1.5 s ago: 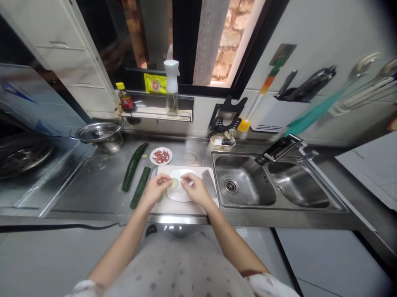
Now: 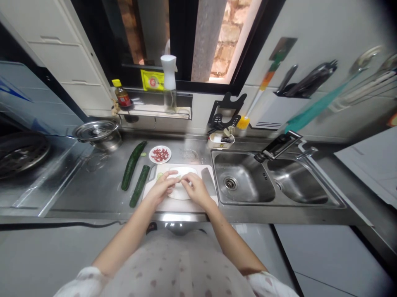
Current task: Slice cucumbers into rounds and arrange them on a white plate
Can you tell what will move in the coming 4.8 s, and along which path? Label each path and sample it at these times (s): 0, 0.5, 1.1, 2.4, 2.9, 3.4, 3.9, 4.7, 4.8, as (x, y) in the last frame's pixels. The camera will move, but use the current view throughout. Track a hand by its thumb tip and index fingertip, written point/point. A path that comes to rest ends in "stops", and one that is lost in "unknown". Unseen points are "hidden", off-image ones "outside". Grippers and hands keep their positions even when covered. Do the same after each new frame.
thin cucumber slice: (179, 180) (179, 177) (180, 175) (182, 172) stops
left hand: (180, 179)/(178, 172) (180, 180)/(178, 171) (183, 178)/(179, 169) (181, 174)/(181, 171) stops
right hand: (183, 180)/(180, 183) (184, 181)/(181, 183) (184, 179)/(183, 181) (185, 179)/(183, 179) (184, 176)/(183, 175) stops

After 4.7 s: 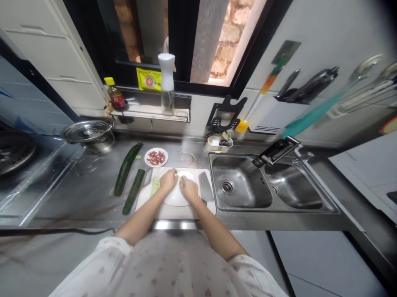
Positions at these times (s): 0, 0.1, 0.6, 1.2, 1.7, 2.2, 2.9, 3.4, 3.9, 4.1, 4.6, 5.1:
thin cucumber slice: hidden hidden hidden (153, 201) (153, 201) (153, 202) (169, 189) (172, 190) (173, 195) (174, 195) (177, 197) (177, 193)
left hand: (176, 176)/(176, 173) (175, 178)/(175, 175) (155, 197)/(154, 194) (151, 203)/(147, 201) (152, 204)/(148, 203) (153, 202)/(150, 202) (168, 190)/(163, 190) (169, 187)/(167, 189) (172, 190)/(174, 193) (173, 195)/(174, 190) (178, 201)/(175, 193) (177, 198)/(177, 191)
right hand: (182, 181)/(182, 179) (183, 182)/(182, 180) (182, 191)/(181, 191) (180, 195)/(179, 195) (181, 196)/(180, 196) (180, 196)/(179, 196) (175, 183)/(172, 181) (174, 185)/(174, 188) (175, 189)/(175, 193) (177, 192)/(176, 196) (179, 197)/(178, 199) (181, 194)/(179, 196)

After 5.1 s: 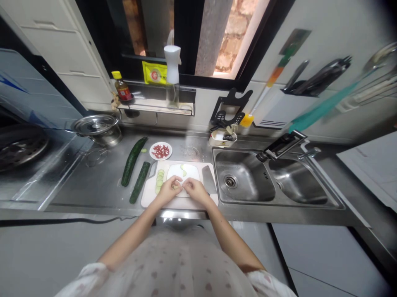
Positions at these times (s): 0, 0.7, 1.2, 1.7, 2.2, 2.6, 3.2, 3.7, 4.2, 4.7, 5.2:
thin cucumber slice: (182, 184) (183, 174) (183, 170) stops
left hand: (182, 188)/(181, 182) (179, 176)/(180, 171) (179, 171)/(181, 168) (178, 170)/(179, 167) (178, 169)/(180, 167) (178, 169)/(180, 167) (179, 169)/(179, 167) (182, 168)/(181, 168) stops
right hand: (185, 185)/(183, 186) (188, 173)/(186, 174) (188, 168)/(187, 169) (188, 168)/(186, 168) (188, 168)/(186, 168) (187, 168)/(186, 168) (189, 168)/(187, 168) (188, 172)/(188, 174) stops

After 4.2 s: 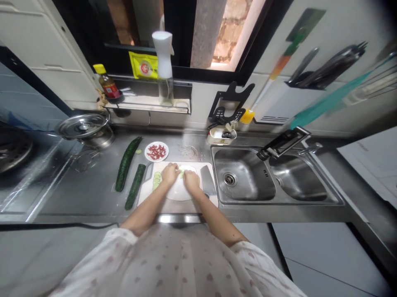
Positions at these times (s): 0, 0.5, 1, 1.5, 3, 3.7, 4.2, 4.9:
left hand: (179, 170)/(177, 169) (179, 170)/(177, 169) (179, 170)/(177, 169) (178, 171)/(177, 172) (173, 180)/(176, 177) (155, 194)/(155, 191) (154, 195)/(151, 193) (153, 195)/(152, 193)
right hand: (185, 174)/(185, 175) (185, 175)/(185, 176) (185, 175)/(185, 175) (186, 176)/(185, 173) (185, 179)/(184, 177) (181, 191)/(180, 189) (182, 191)/(179, 191) (182, 193)/(179, 193)

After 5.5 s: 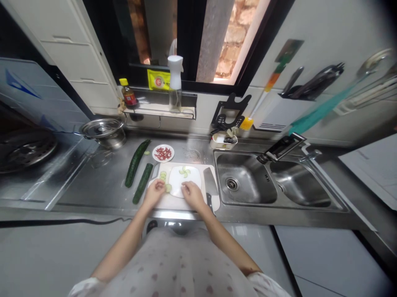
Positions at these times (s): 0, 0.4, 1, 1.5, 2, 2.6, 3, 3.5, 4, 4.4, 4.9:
thin cucumber slice: (168, 187) (175, 187) (179, 184) (183, 180) (185, 177) (186, 176) (189, 179) (191, 183) (192, 183) (193, 183) (194, 180)
left hand: (166, 187)/(164, 184) (174, 186)/(173, 182) (174, 180)/(175, 182) (182, 177)/(182, 175) (185, 179)/(183, 169) (188, 177)/(182, 165) (190, 178)/(186, 169) (189, 184)/(190, 178) (188, 185)/(190, 180) (189, 185)/(191, 181) (191, 180)/(193, 177)
right hand: (183, 187)/(181, 185) (178, 187)/(176, 185) (184, 182)/(183, 184) (186, 179)/(185, 180) (188, 178)/(186, 180) (190, 177)/(189, 180) (193, 179)/(192, 181) (197, 186)/(195, 188) (196, 188)/(195, 188) (195, 191)/(193, 189) (196, 187)/(194, 185)

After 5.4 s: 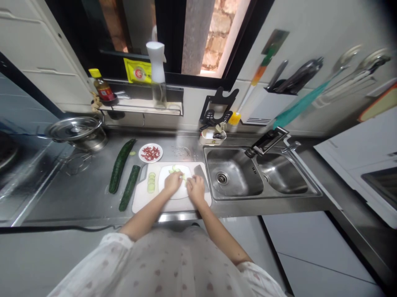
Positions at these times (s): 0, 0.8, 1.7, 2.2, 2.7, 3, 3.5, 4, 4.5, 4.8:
thin cucumber slice: (151, 190) (151, 190) (151, 190) (151, 190) (151, 190) (151, 190) (151, 190) (152, 188) (163, 188) (165, 189)
left hand: (181, 178)/(183, 174) (183, 178)/(183, 175) (183, 178)/(183, 174) (180, 183)/(180, 180) (160, 194)/(161, 191) (148, 191)/(147, 189) (151, 190)/(147, 189) (150, 187)/(150, 186) (162, 185)/(162, 184) (165, 185)/(165, 184)
right hand: (189, 183)/(187, 179) (190, 181)/(194, 176) (190, 181)/(194, 176) (189, 183)/(191, 177) (183, 189)/(183, 183) (182, 189)/(182, 183) (182, 189)/(182, 184) (182, 189)/(181, 184) (168, 185)/(167, 180) (168, 185)/(167, 187)

